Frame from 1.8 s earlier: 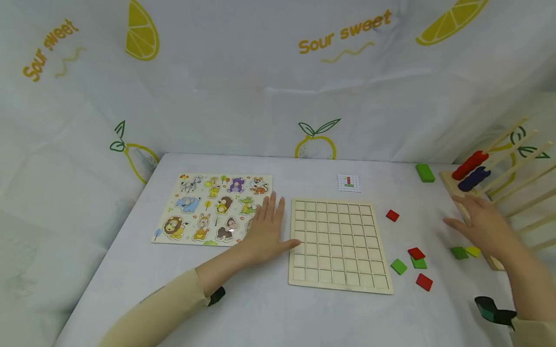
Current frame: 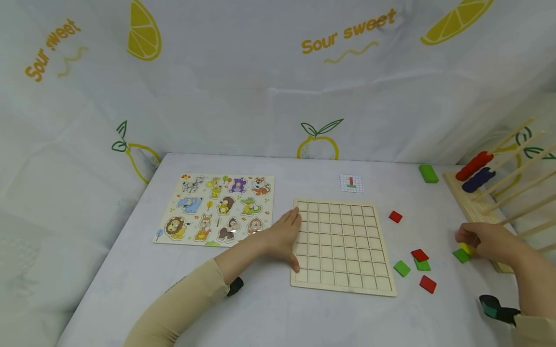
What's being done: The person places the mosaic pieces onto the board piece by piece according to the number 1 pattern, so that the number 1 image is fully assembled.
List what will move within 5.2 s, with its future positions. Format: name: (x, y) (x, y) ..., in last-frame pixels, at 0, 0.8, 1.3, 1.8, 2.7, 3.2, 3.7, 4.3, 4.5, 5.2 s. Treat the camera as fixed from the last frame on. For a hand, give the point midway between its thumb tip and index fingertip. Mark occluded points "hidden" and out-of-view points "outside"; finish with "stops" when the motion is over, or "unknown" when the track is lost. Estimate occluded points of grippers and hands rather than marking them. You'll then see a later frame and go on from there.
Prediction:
yellow mosaic tile: (466, 248) (464, 247) (462, 246) (462, 245) (452, 229) (412, 211) (376, 205) (339, 210) (330, 212) (324, 219)
right hand: (476, 248) (473, 248) (470, 248) (471, 248) (458, 231) (419, 212) (383, 206) (347, 210) (338, 212) (331, 217)

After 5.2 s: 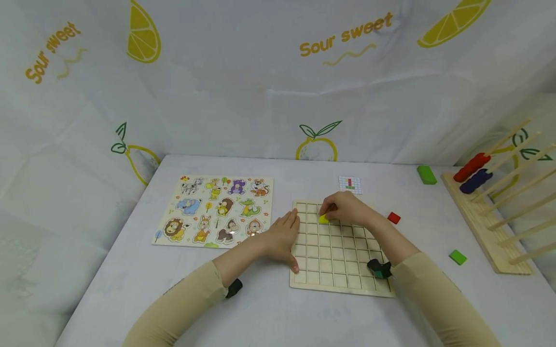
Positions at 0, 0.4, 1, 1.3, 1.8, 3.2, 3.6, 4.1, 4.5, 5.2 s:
red square tile: (394, 218) (394, 218) (394, 218) (394, 218) (394, 218) (392, 217) (392, 217) (391, 215) (383, 207) (352, 208)
right hand: (330, 218) (331, 219) (330, 219) (335, 211) (368, 204) (403, 219) (401, 220) (399, 214) (391, 206) (360, 207)

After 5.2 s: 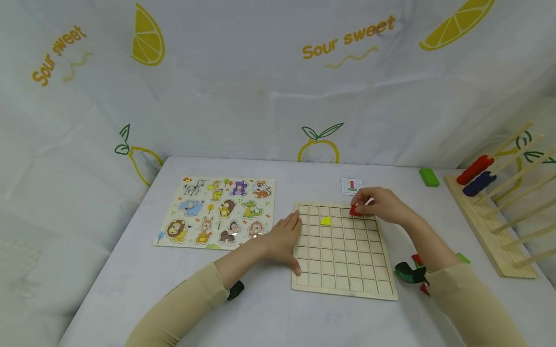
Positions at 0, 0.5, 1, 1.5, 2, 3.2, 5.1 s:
red square tile: (354, 210) (339, 216) (337, 221) stops
red square tile: (417, 259) (417, 259) (417, 259) (417, 259) (417, 259) (417, 259) (417, 248)
right hand: (362, 209) (346, 215) (344, 219) (342, 220) (342, 219) (396, 234) (422, 249)

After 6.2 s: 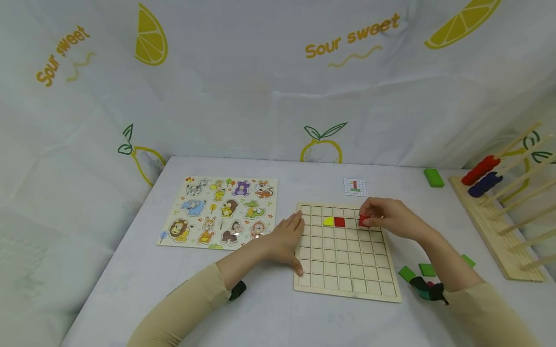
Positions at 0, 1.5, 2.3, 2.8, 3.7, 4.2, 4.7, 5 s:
red square tile: (364, 221) (341, 230) stops
right hand: (370, 222) (347, 230) (348, 233) (347, 233) (389, 233) (422, 266) (438, 288) (444, 292)

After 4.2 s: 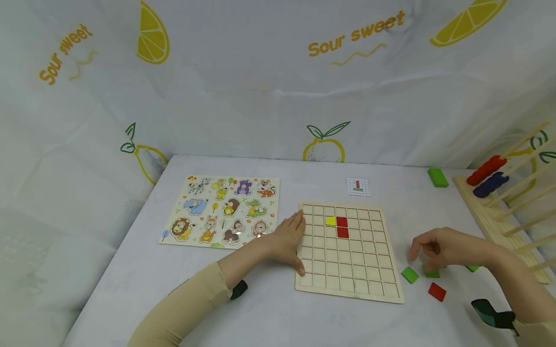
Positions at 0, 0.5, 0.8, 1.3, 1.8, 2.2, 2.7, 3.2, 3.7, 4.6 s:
red square tile: (437, 291) (437, 291) (437, 291) (435, 291) (436, 290) (435, 289) (427, 273) (395, 248) (363, 237) (344, 241)
right hand: (425, 267) (442, 290) (447, 294) (445, 294) (446, 293) (446, 291) (436, 276) (399, 249) (369, 238) (352, 240)

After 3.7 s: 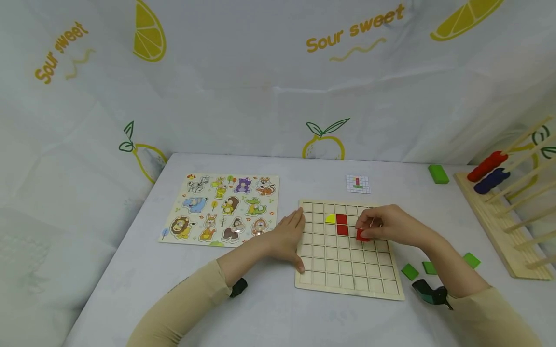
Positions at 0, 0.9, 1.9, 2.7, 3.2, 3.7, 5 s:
red square tile: (363, 235) (344, 238) stops
right hand: (368, 235) (351, 238) (351, 241) (358, 237) (382, 241) (408, 262) (414, 269)

